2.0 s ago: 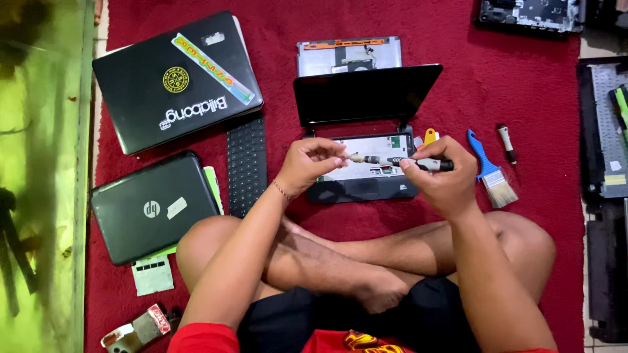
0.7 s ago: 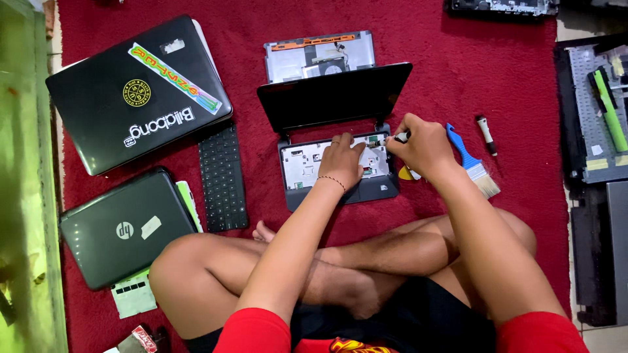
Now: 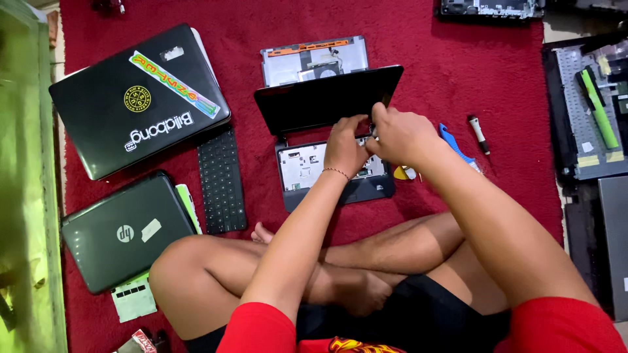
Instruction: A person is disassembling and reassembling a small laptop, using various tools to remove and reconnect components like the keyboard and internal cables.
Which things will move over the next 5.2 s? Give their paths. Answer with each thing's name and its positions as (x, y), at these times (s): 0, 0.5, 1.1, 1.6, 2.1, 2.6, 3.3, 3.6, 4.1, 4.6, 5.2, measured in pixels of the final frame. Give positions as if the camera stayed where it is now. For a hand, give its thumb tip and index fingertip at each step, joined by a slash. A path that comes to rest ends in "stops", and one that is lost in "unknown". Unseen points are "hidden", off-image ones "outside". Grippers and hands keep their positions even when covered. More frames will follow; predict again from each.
black and white precision screwdriver: (374, 130) hidden hidden hidden (373, 138) (382, 150) (372, 166) (362, 173) (361, 174) (362, 176) (384, 171)
left hand: (370, 141)/(366, 118) (376, 138)/(373, 110) (385, 141)/(377, 104) (379, 144)/(375, 107) (272, 172)/(271, 170) (254, 182)/(253, 181) (286, 180)/(280, 177) (310, 180)/(305, 174) (314, 182)/(307, 175) (315, 184)/(313, 174) (329, 187)/(331, 166)
right hand: (367, 138)/(382, 123) (372, 131)/(383, 126) (369, 129)/(383, 123) (377, 136)/(374, 112) (377, 144)/(380, 130) (385, 152)/(394, 143) (377, 169)/(384, 161) (368, 175)/(376, 167) (368, 174)/(375, 166) (368, 177)/(375, 169) (380, 175)/(387, 163)

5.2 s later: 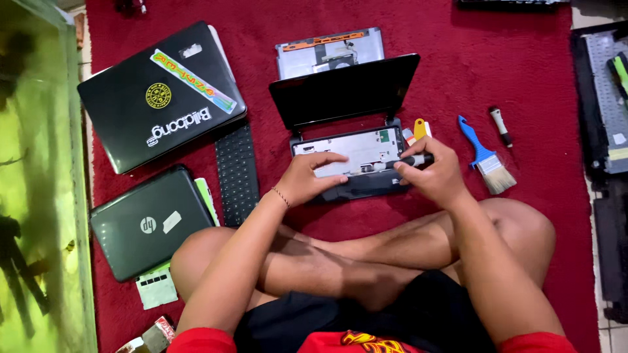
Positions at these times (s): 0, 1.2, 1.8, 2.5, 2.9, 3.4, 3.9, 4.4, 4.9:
black and white precision screwdriver: (400, 163) (426, 147) (426, 147) (418, 146) hidden hidden hidden (405, 137) (411, 138)
left hand: (344, 179)/(347, 159) (400, 188)/(394, 156) (401, 189)/(395, 156) (403, 182)/(395, 154) (410, 140)/(418, 125) (407, 139)/(413, 116) (410, 134)/(420, 107) (419, 143)/(418, 134) (395, 153)/(400, 129)
right hand: (396, 167)/(404, 155) (426, 151)/(436, 140) (426, 152)/(436, 142) (422, 153)/(428, 137) (417, 135)/(426, 135) (410, 136)/(424, 125) (413, 130)/(426, 127) (419, 130)/(428, 122) (409, 139)/(427, 123)

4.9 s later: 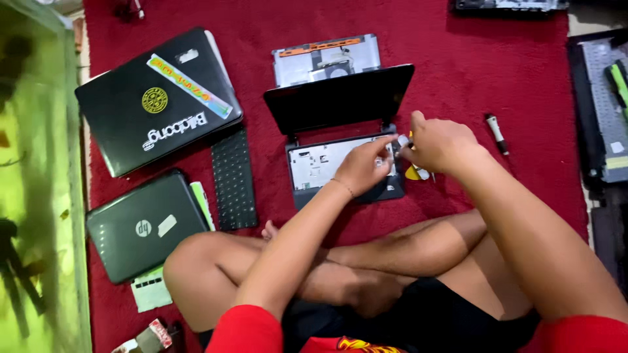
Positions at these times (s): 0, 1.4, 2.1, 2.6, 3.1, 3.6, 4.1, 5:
black and white precision screwdriver: (407, 147) (392, 170) (382, 177) (385, 180) (416, 165) (426, 169) (423, 170) (422, 173)
left hand: (391, 162)/(397, 137) (320, 172)/(318, 167) (327, 176)/(321, 167) (332, 183)/(329, 169) (348, 188)/(353, 167) (387, 199)/(390, 178) (387, 199)/(389, 177) (391, 193)/(390, 178)
right hand: (405, 148)/(423, 133) (399, 172)/(410, 163) (387, 177)/(398, 172) (391, 180)/(403, 175) (422, 163)/(434, 156) (426, 169)/(437, 164) (424, 171)/(435, 166) (421, 175)/(432, 170)

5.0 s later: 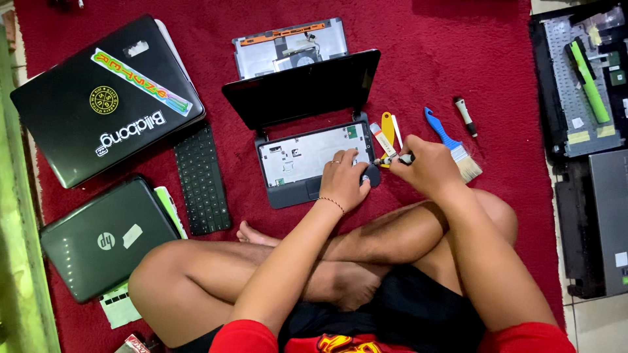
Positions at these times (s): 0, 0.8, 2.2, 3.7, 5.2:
black and white precision screwdriver: (396, 160) (395, 159) (395, 151) (398, 160) (375, 153)
left hand: (368, 182)/(365, 167) (367, 165)/(367, 163) (353, 152)/(358, 149) (364, 174)/(367, 164) (385, 154)/(379, 117)
right hand: (395, 162)/(406, 155) (393, 162)/(403, 154) (401, 151)/(411, 147) (400, 163)/(409, 155) (381, 150)/(397, 145)

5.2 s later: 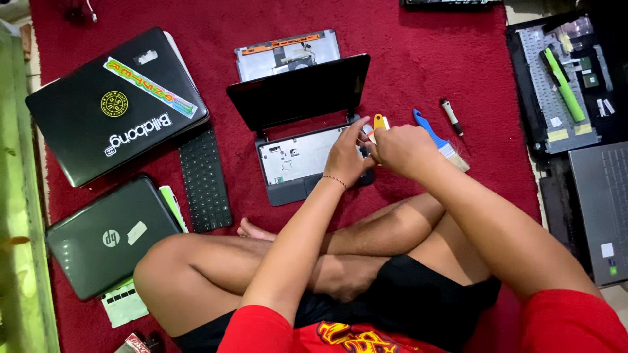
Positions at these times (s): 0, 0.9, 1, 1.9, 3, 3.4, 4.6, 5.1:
black and white precision screwdriver: (367, 149) hidden hidden (372, 151) (393, 130) (407, 136) (396, 139) (396, 139)
left hand: (377, 151)/(370, 117) (385, 156)/(378, 111) (376, 147)/(377, 118) (376, 163)/(379, 119) (332, 193)/(332, 167) (333, 186)/(331, 165) (310, 175)/(306, 166) (251, 189)/(251, 187)
right hand: (372, 146)/(387, 142) (372, 147)/(380, 138) (373, 142)/(381, 138) (378, 148)/(381, 130) (394, 135)/(389, 124) (407, 155)/(407, 145) (321, 149)/(317, 131) (324, 149)/(318, 131)

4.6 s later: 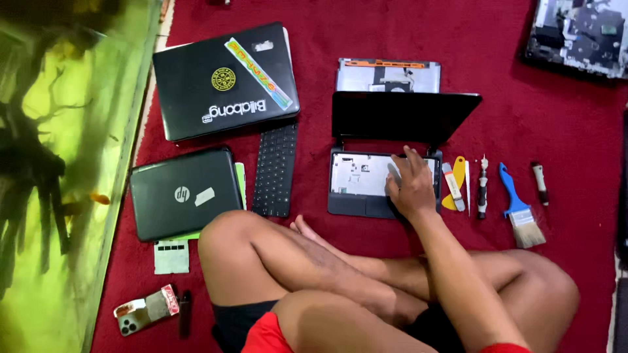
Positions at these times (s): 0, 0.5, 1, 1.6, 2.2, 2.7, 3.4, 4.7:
black laptop keyboard: (275, 170) (275, 170) (275, 170) (275, 170) (273, 175) (281, 175) (397, 166) (402, 157)
left hand: (407, 200)/(404, 191) (324, 194)/(324, 192) (468, 223)/(467, 225) (327, 195)/(330, 199) (293, 175)/(261, 151) (296, 203)/(276, 141) (346, 193)/(355, 138) (362, 185)/(342, 129)
right hand: (391, 174)/(393, 156) (394, 174)/(393, 156) (384, 185)/(382, 167) (394, 172)/(398, 152) (294, 178)/(284, 155) (297, 172)/(322, 138) (440, 170)/(443, 159) (479, 185)/(478, 181)

